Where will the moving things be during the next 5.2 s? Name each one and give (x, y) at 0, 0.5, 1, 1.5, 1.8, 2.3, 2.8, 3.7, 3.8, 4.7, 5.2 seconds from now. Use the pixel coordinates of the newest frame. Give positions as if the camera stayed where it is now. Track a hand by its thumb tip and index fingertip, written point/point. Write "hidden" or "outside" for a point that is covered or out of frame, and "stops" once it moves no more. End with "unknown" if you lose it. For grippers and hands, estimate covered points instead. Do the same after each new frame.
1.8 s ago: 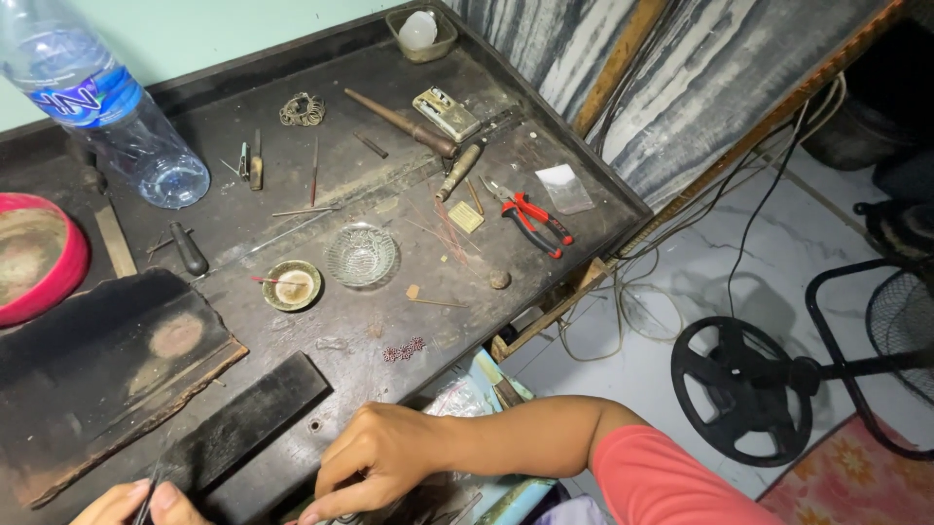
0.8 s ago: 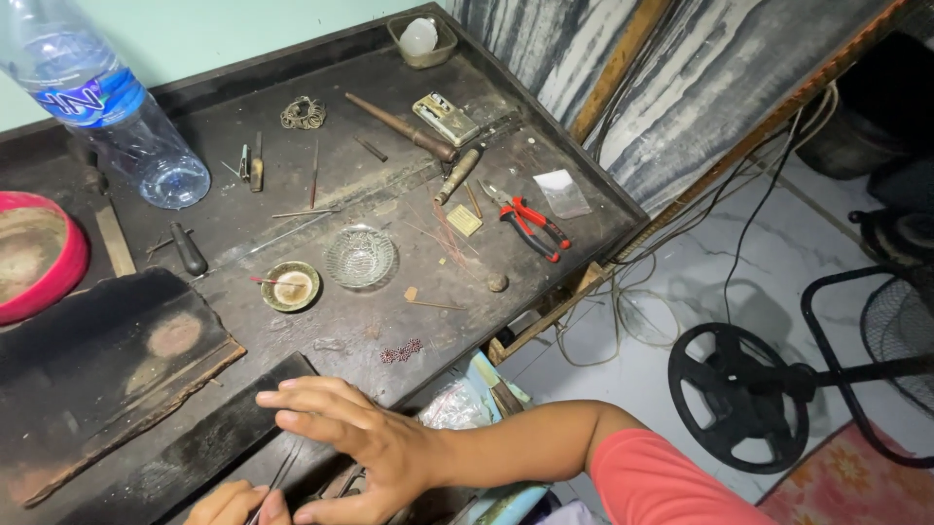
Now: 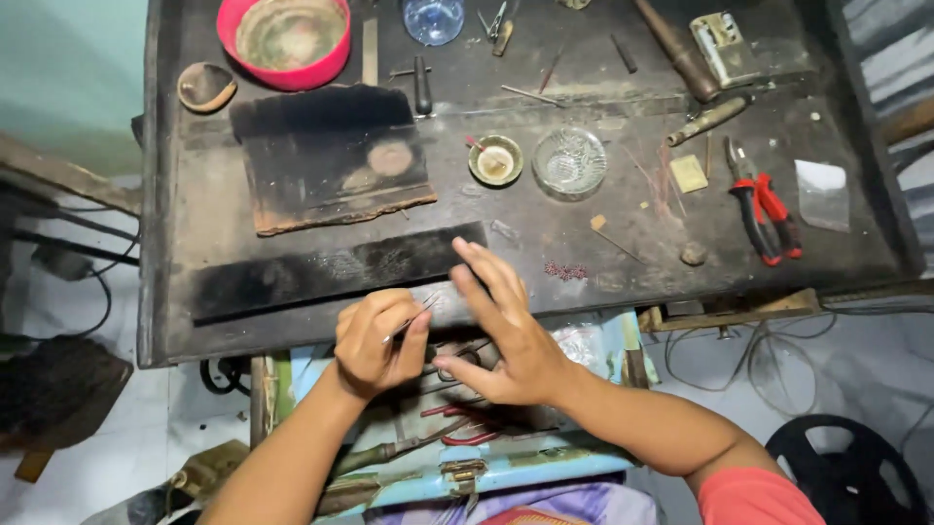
metal tweezers: (409, 322) (402, 327) (365, 325) (214, 252) (198, 233) (195, 219) (212, 215) (265, 278) (273, 277) (282, 293) (251, 290)
long black rectangular slab: (340, 273) (340, 273) (340, 273) (340, 273) (333, 276) (341, 273) (357, 262) (363, 257) stops
left hand: (426, 315)/(421, 311) (422, 319)/(419, 312) (387, 304)/(390, 306) (236, 249)/(252, 243) (211, 231)/(219, 244) (202, 234)/(199, 237) (217, 229)/(219, 224) (284, 263)/(284, 250) (290, 268)/(291, 253) (298, 292)/(301, 262) (270, 288)/(269, 267)
right hand: (435, 359)/(444, 280) (428, 367)/(417, 314) (438, 342)/(446, 270) (451, 311)/(483, 237) (453, 314)/(486, 235) (450, 310)/(490, 229) (475, 295)/(509, 216) (493, 265)/(526, 202) (491, 269)/(523, 205) (543, 202)/(616, 122) (544, 191)/(622, 117)

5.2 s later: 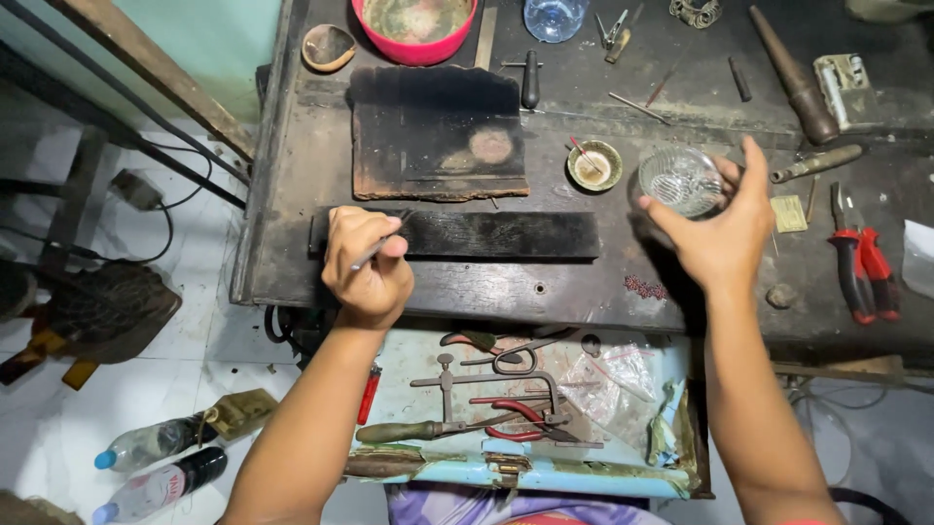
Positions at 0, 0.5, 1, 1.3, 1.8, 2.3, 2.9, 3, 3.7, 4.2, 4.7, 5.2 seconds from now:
metal tweezers: (376, 245) (395, 247) (461, 284) (489, 305) (493, 313) (495, 312) (439, 268) (443, 265) (462, 266) (473, 265) (482, 262) (482, 262)
ribbed clear glass dish: (680, 184) (570, 284) (548, 280) stops
left hand: (398, 246)/(392, 227) (429, 235)/(421, 229) (491, 277)/(492, 276) (515, 303)/(512, 295) (514, 306)/(513, 303) (517, 308)/(516, 303) (455, 255)/(451, 262) (457, 254)/(455, 259) (482, 252)/(478, 256) (493, 255)/(490, 257) (498, 256)/(496, 255) (500, 256)/(497, 256)
right hand: (647, 202)/(747, 140) (544, 321)/(622, 228) (530, 322)/(582, 243) (527, 320)/(577, 246) (526, 322)/(572, 251) (526, 322)/(572, 253) (529, 323)/(580, 246) (530, 324)/(580, 247) (538, 328)/(584, 247) stops

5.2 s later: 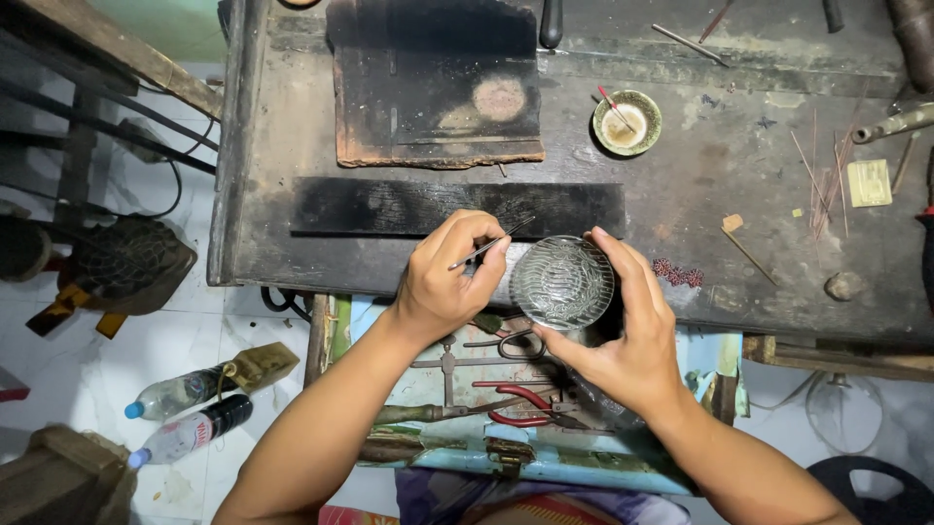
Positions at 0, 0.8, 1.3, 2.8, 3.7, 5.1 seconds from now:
metal tweezers: (483, 248) (489, 299) (500, 302) (474, 248) (487, 300) (499, 302)
left hand: (504, 240)/(500, 240) (524, 290)/(515, 291) (527, 297)/(522, 296) (496, 235)/(492, 239) (517, 291)/(510, 293) (526, 297)/(522, 294)

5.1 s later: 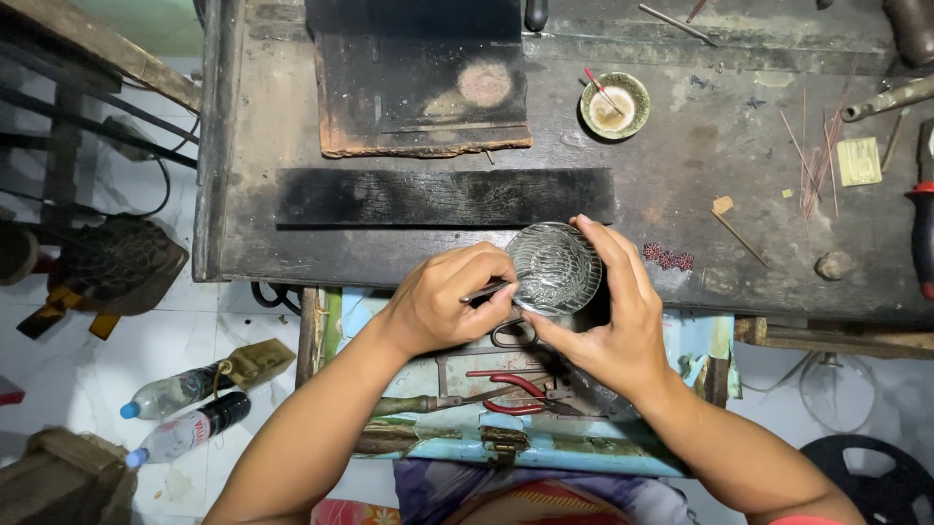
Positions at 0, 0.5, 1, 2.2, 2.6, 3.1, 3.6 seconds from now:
metal tweezers: (489, 290) (432, 249) (448, 232) (451, 229) (432, 258) (481, 293) (489, 293)
left hand: (516, 285)/(511, 281) (471, 236)/(465, 241) (469, 219)/(465, 226) (472, 219)/(465, 224) (478, 244)/(469, 248) (512, 289)/(507, 289) (514, 290)/(510, 289)

